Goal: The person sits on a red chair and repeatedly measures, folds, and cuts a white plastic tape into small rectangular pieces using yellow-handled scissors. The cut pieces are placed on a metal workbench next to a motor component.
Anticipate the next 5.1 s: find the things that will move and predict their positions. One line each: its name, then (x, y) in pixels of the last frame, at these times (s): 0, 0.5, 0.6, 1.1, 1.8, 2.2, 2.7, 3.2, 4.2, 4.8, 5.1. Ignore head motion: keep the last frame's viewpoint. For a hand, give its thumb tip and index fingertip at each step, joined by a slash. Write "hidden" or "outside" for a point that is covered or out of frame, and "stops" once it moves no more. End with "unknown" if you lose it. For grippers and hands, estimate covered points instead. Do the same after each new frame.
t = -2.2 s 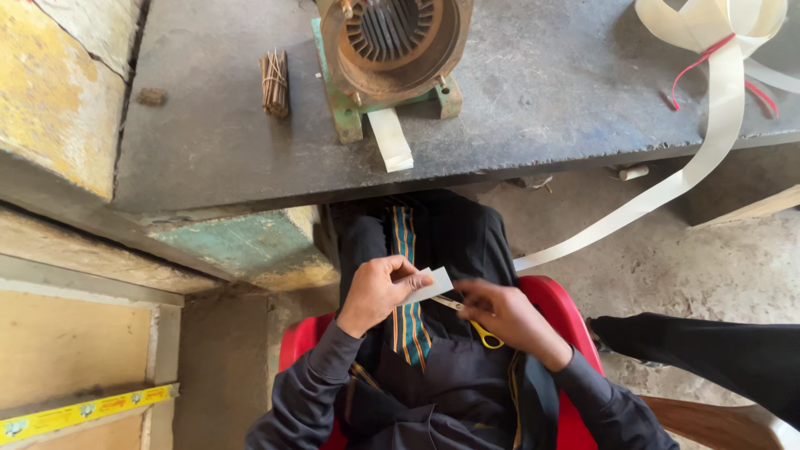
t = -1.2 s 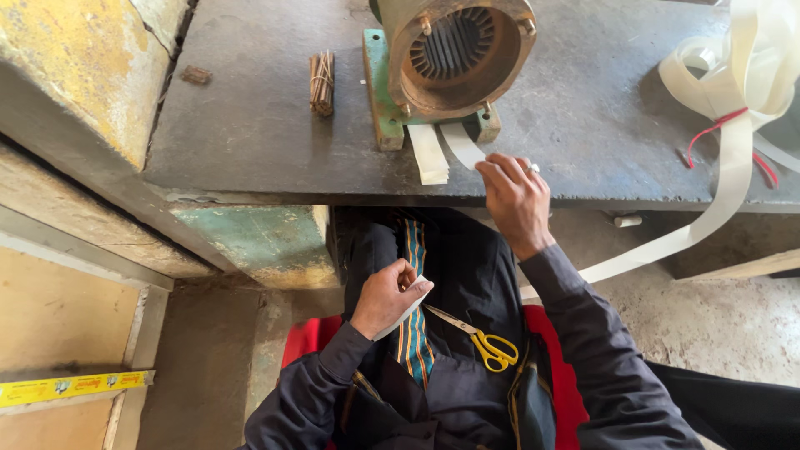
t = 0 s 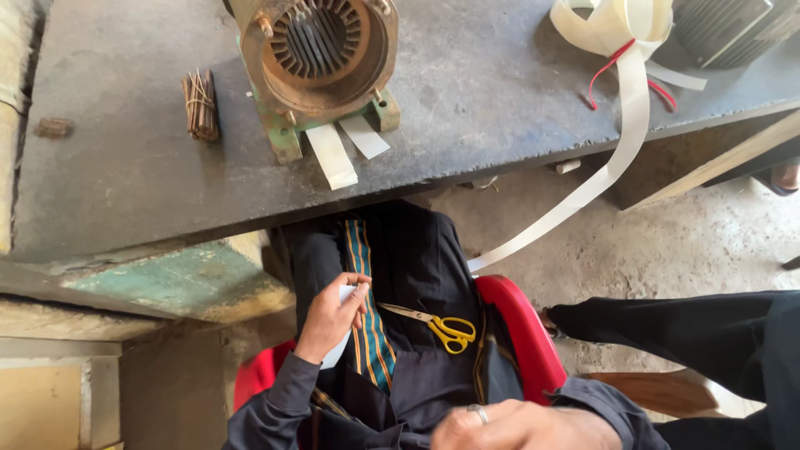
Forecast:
coil of white plastic tape with a long loose end: (628, 37) (628, 37) (628, 37) (626, 37) (580, 47) (579, 42) (499, 40) (492, 50) (485, 49) (491, 54) (495, 52)
rectangular white tape piece: (340, 320) (345, 320) (343, 318) (353, 305) (456, 271) (291, 317) (193, 364) (369, 348) (236, 341) (276, 309) (343, 292)
left hand: (366, 285)/(371, 282) (366, 286)/(371, 283) (365, 285)/(371, 282) (377, 292)/(385, 293) (494, 291)/(486, 262) (320, 325)/(327, 307) (231, 364)/(243, 352) (392, 356)/(386, 337) (274, 326)/(267, 315) (315, 305)/(308, 300) (351, 285)/(349, 270)
right hand: outside outside (513, 434)/(485, 423) (562, 213)/(562, 206) (554, 193)/(539, 188) (558, 77)/(596, 34) (511, 76)/(529, 41) (437, 351)/(401, 309) (470, 282)/(463, 257) (449, 295)/(444, 280) (391, 306)/(381, 292)

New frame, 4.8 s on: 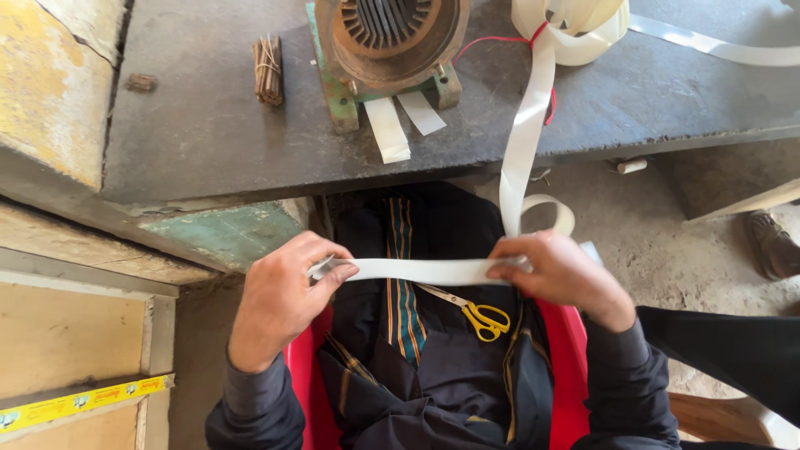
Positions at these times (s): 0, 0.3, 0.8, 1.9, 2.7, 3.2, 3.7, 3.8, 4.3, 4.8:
rectangular white tape piece: (321, 269) (386, 260) (403, 295) (397, 231) (399, 238) stops
left hand: (357, 269)/(350, 264) (395, 254)/(394, 240) (345, 222)/(401, 196) (396, 219)/(412, 199) (387, 226)/(415, 206) (389, 226)/(410, 203) (389, 227)/(413, 205) (389, 226)/(412, 206) (389, 227)/(415, 211) (387, 228)/(415, 214)
right hand: (487, 278)/(483, 264) (428, 282)/(419, 267) (438, 255)/(414, 240) (414, 264)/(401, 264) (413, 269)/(398, 264) (414, 269)/(397, 258) (414, 268)/(397, 260) (414, 268)/(396, 261) (414, 270)/(398, 266) (413, 271)/(398, 270)

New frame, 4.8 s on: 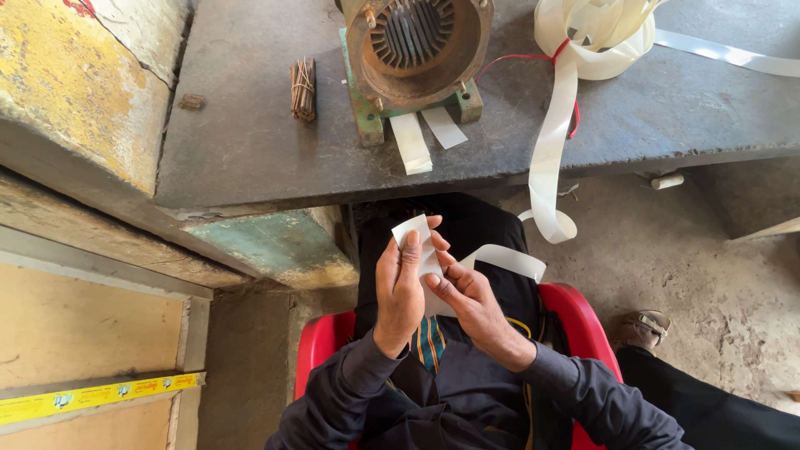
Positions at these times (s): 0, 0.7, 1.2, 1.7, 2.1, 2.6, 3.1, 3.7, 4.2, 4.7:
rectangular white tape piece: (419, 247) (419, 249) (421, 249) (418, 250) (394, 250) (396, 254) (396, 256) (392, 255) (408, 248) (428, 261)
left hand: (409, 235)/(436, 222) (409, 237)/(438, 227) (410, 238)/(437, 223) (405, 239)/(434, 228) (372, 230)/(397, 214) (375, 235)/(401, 216) (376, 236)/(401, 219) (368, 236)/(393, 221) (409, 238)/(382, 199) (434, 250)/(431, 251)
right hand: (434, 278)/(420, 277) (434, 280)/(419, 270) (433, 280)/(418, 277) (432, 282)/(419, 268) (426, 285)/(418, 292) (429, 287)/(419, 295) (427, 290)/(417, 296) (426, 289)/(418, 295) (444, 269)/(443, 272) (468, 256)/(474, 234)

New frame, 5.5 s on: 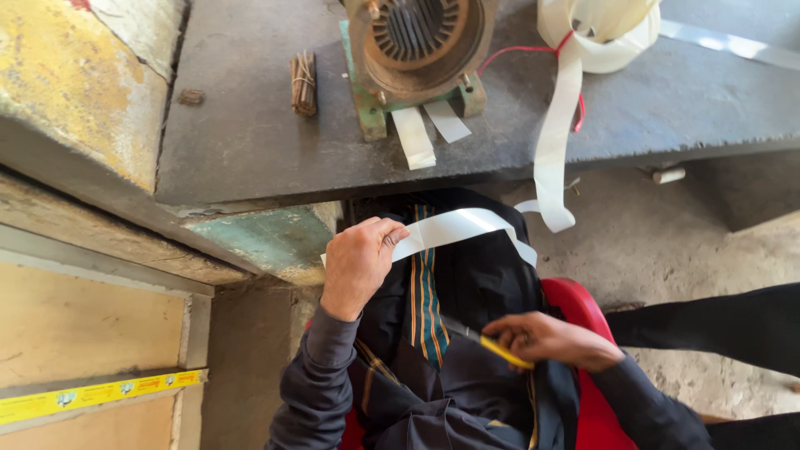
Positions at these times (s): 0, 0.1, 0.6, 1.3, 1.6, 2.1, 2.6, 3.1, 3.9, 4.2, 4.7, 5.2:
yellow-handled scissors: (485, 341) (496, 344) (459, 313) (463, 342) (467, 301) (465, 298) (466, 298) (468, 274) (478, 213) (477, 216) (476, 218) (485, 236)
rectangular white tape piece: (402, 243) (407, 241) (420, 244) (415, 245) (428, 253) (436, 255) (439, 256) (442, 232) (455, 167) (454, 168) (454, 173) (438, 189)
left hand: (407, 228)/(403, 229) (410, 228)/(406, 230) (417, 234)/(419, 233) (415, 230)/(412, 231) (428, 239)/(424, 240) (438, 245)/(433, 243) (441, 245)/(436, 242) (440, 219)/(440, 218) (458, 155)/(451, 154) (458, 156)/(452, 154) (457, 161)/(450, 161) (441, 175)/(436, 175)
right hand: (520, 359)/(488, 330) (531, 364)/(491, 329) (482, 344)/(460, 303) (495, 395)/(459, 331) (484, 356)/(458, 295) (483, 351)/(457, 293) (482, 351)/(457, 292) (476, 315)/(459, 269) (478, 254)/(466, 211) (477, 255)/(465, 213) (474, 256)/(465, 215) (484, 276)/(484, 239)

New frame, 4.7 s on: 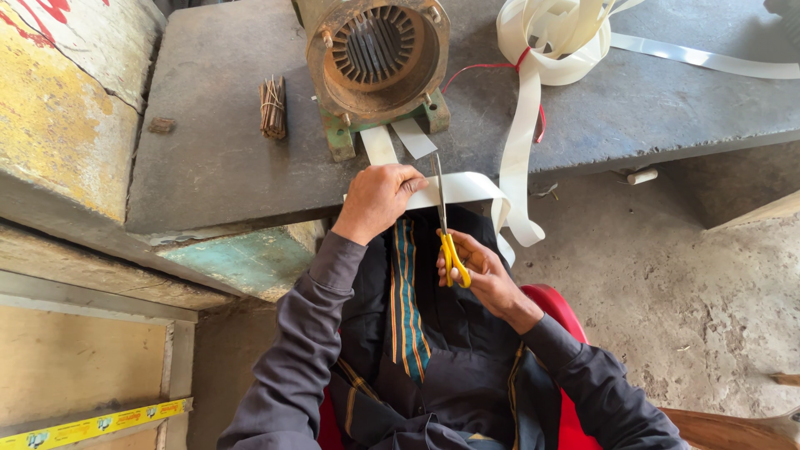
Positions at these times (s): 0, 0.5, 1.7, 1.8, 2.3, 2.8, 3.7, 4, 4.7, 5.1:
yellow-handled scissors: (446, 236) (460, 252) (489, 335) stops
coil of white plastic tape with a long loose end: (548, 48) (547, 44) (547, 44) (547, 44) (547, 44) (547, 44) (563, 46) (563, 52) (557, 69) (571, 51)
rectangular white tape piece: (425, 193) (410, 208) (428, 254) (426, 253) (414, 242) (410, 237) (428, 258) (425, 256) (443, 312) (481, 344)
rectangular white tape piece: hidden (417, 207) (443, 249) (445, 248) (453, 122) (427, 132) (423, 138) stops
left hand: (427, 180)/(421, 180) (412, 195)/(409, 195) (421, 252)/(420, 248) (420, 251)/(420, 247) (408, 243)/(405, 239) (403, 240)/(399, 236) (419, 261)/(418, 255) (414, 260)/(412, 253) (436, 306)/(436, 296) (463, 334)/(461, 331)
right hand: (450, 272)/(440, 231) (463, 291)/(462, 253) (460, 248)/(458, 236) (464, 244)/(463, 232) (482, 170)/(479, 168) (432, 149)/(426, 143) (546, 227)/(533, 223) (639, 211)/(650, 203) (465, 327)/(455, 275) (596, 233)/(596, 183)

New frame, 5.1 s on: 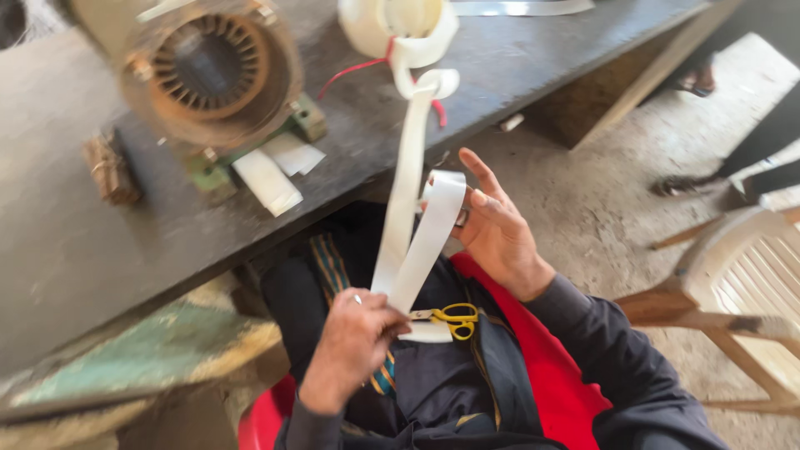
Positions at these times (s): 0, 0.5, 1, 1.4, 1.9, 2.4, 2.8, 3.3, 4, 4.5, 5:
coil of white plastic tape with a long loose end: (400, 31) (415, 21) (391, 45) (371, 64) (379, 69) (385, 71) (371, 55) (368, 53) (367, 45) stops
rectangular white tape piece: (422, 331) (369, 328) (371, 315) (317, 283) (281, 287) (282, 291) (301, 278) (312, 282) (300, 289) stops
left hand: (403, 330)/(400, 327) (360, 327)/(357, 320) (359, 321)/(357, 311) (299, 279)/(305, 269) (267, 282)/(283, 273) (275, 295)/(285, 283) (290, 285)/(298, 265) (299, 283)/(277, 258) (289, 279)/(303, 253) (289, 282)/(308, 258) (288, 283)/(311, 261)
right hand: (480, 191)/(465, 146) (761, 87)/(778, 67) unknown

